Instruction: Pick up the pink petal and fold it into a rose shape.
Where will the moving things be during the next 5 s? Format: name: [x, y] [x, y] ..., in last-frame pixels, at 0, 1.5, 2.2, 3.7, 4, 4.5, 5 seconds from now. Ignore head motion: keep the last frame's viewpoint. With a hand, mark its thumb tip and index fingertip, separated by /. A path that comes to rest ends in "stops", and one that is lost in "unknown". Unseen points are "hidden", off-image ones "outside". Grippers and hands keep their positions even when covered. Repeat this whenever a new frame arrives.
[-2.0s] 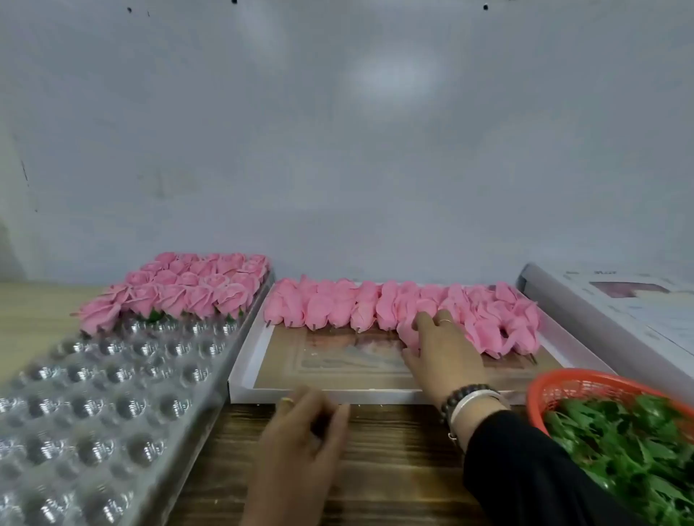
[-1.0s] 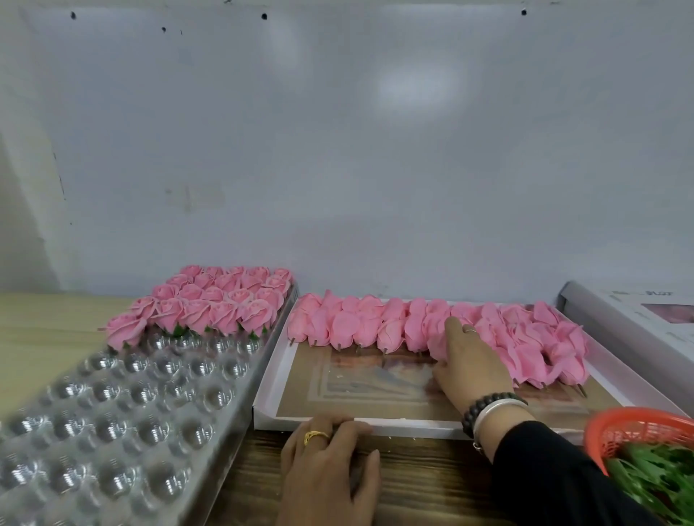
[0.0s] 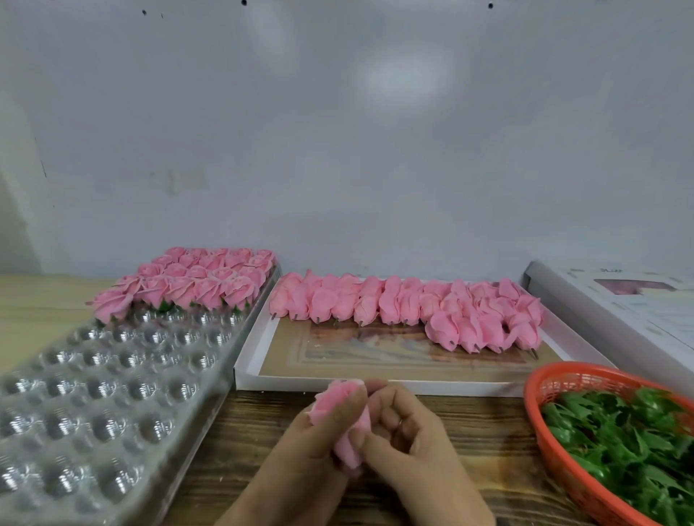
pink foam rose: [343, 420] [330, 409] [354, 431] [372, 397] [377, 413] [375, 411] [380, 429]
left hand: [384, 404]/[395, 401] [379, 419]/[380, 404] [361, 418]/[334, 339] [384, 429]/[364, 406] [386, 436]/[371, 411] [381, 429]/[371, 411] [373, 433]/[371, 406]
right hand: [345, 440]/[355, 418] [328, 456]/[345, 427] [341, 459]/[327, 390] [357, 419]/[374, 356] [358, 445]/[350, 393] [361, 435]/[355, 379] [370, 436]/[363, 413]

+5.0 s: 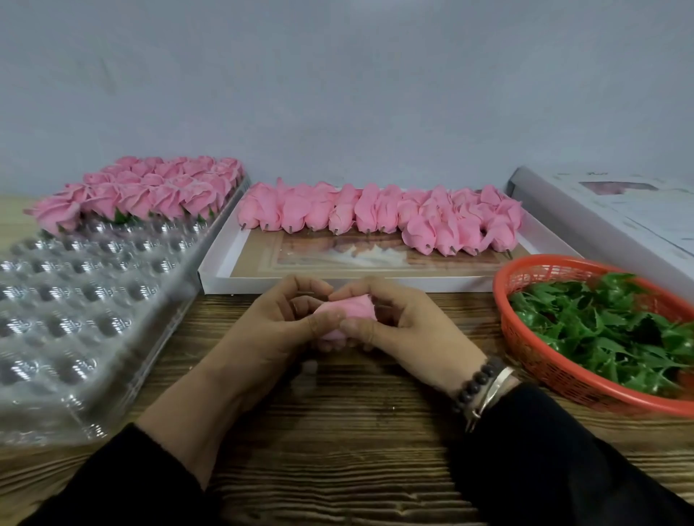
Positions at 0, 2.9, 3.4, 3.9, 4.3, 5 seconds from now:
pink foam rose: [346, 316] [350, 312] [364, 301] [401, 264] [374, 267] [375, 277]
green plastic calyx: hidden hidden [346, 264] [318, 272] [328, 277] [334, 278]
right hand: [336, 324]/[329, 301] [352, 305]/[349, 293] [362, 293]/[358, 295] [403, 264]/[404, 251] [381, 271]/[386, 255] [375, 280]/[376, 264]

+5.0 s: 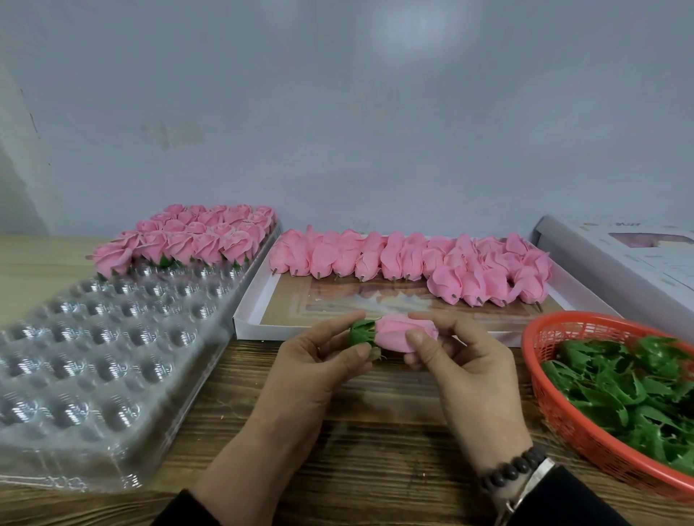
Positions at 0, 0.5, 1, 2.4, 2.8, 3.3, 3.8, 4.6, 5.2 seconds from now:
pink foam rose: [404, 333] [404, 334] [435, 330] [399, 336] [398, 334] [386, 347] [351, 345] [331, 322] [324, 326]
green plastic calyx: [364, 333] [367, 339] [395, 309] [369, 330] [369, 332] [355, 356] [360, 351] [369, 343] [361, 350]
green plastic calyx: hidden hidden [389, 293] [370, 388] stops
left hand: [369, 357]/[370, 316] [362, 357]/[379, 317] [406, 309]/[410, 280] [374, 341]/[390, 319] [377, 351]/[405, 321] [391, 364]/[379, 318] [405, 361]/[405, 359] [391, 312]/[393, 323] [381, 334]/[396, 333]
right hand: [404, 335]/[406, 322] [403, 336]/[407, 324] [425, 325]/[424, 318] [399, 338]/[400, 321] [393, 340]/[391, 327] [383, 348]/[372, 336] [377, 343]/[374, 300] [342, 363]/[344, 339] [341, 375]/[340, 352]

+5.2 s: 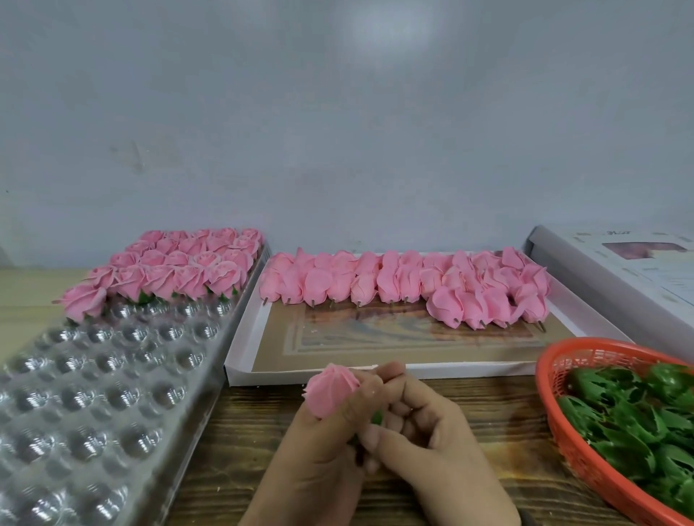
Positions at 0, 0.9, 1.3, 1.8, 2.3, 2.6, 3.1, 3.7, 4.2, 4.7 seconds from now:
pink foam rose: [332, 392] [330, 386] [370, 415] [378, 404] [368, 422] [365, 404] [378, 410] [371, 412] [383, 413] [371, 415]
green plastic calyx: [375, 418] hidden hidden [367, 431] hidden hidden hidden hidden hidden hidden
left hand: [404, 419]/[409, 390] [409, 396]/[399, 389] [387, 421]/[407, 419] [418, 442]/[374, 353] [385, 428]/[400, 433] [406, 407]/[398, 446] [401, 414]/[418, 417] [425, 406]/[424, 411] [396, 412]/[422, 417] [418, 411]/[421, 423]
right hand: [354, 448]/[350, 414] [351, 433]/[354, 407] [353, 448]/[339, 384] [377, 419]/[377, 411] [349, 437]/[346, 436] [408, 338]/[377, 316] [319, 426]/[315, 404] [330, 476]/[326, 349] [345, 402]/[319, 399] [320, 479]/[325, 338]

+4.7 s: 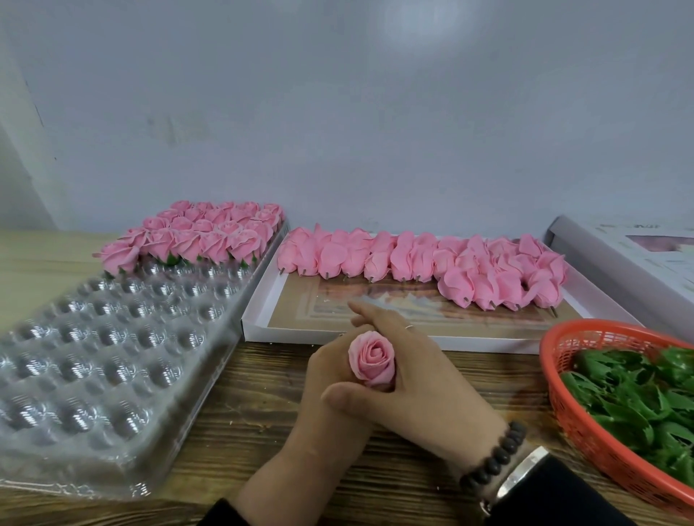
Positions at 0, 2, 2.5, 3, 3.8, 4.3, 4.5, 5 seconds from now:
pink foam rose: [372, 359] [379, 366] [382, 362] [384, 357] [391, 367] [399, 356] [397, 360] [387, 362]
left hand: [417, 361]/[418, 367] [393, 382]/[407, 335] [401, 345]/[422, 357] [406, 373]/[421, 386] [403, 359]/[427, 365] [394, 348]/[419, 363] [396, 359]/[419, 353] [394, 364]/[410, 382]
right hand: [321, 401]/[335, 293] [332, 360]/[301, 327] [359, 324]/[330, 327] [334, 374]/[334, 296] [347, 351]/[315, 338] [362, 331]/[334, 314] [361, 337]/[329, 329] [351, 346]/[320, 311]

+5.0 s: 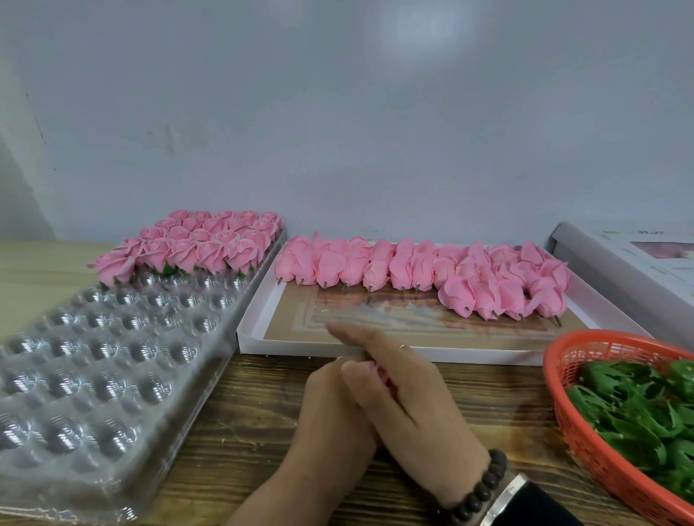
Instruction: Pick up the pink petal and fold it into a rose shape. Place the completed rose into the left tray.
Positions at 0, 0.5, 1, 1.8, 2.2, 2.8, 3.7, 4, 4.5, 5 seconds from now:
pink foam rose: [384, 377] [339, 359] [346, 375] [379, 354] [378, 359] [199, 204] [145, 262] [148, 263] [143, 262] [143, 272]
green plastic calyx: hidden hidden hidden hidden hidden [221, 235] [149, 290] hidden hidden hidden
left hand: [392, 379]/[409, 399] [380, 362]/[380, 364] [366, 380]/[386, 370] [387, 376]/[378, 340] [382, 368]/[376, 353] [233, 212]/[195, 195] [149, 278]/[129, 277] [154, 282]/[130, 274] [155, 255]/[115, 241] [357, 348]/[367, 354]
right hand: [345, 362]/[315, 325] [339, 370]/[331, 330] [342, 391]/[323, 364] [365, 362]/[373, 351] [361, 366]/[368, 357] [406, 335]/[395, 339] [410, 339]/[397, 327] [412, 338]/[398, 329] [425, 329]/[413, 332] [440, 327]/[430, 331]

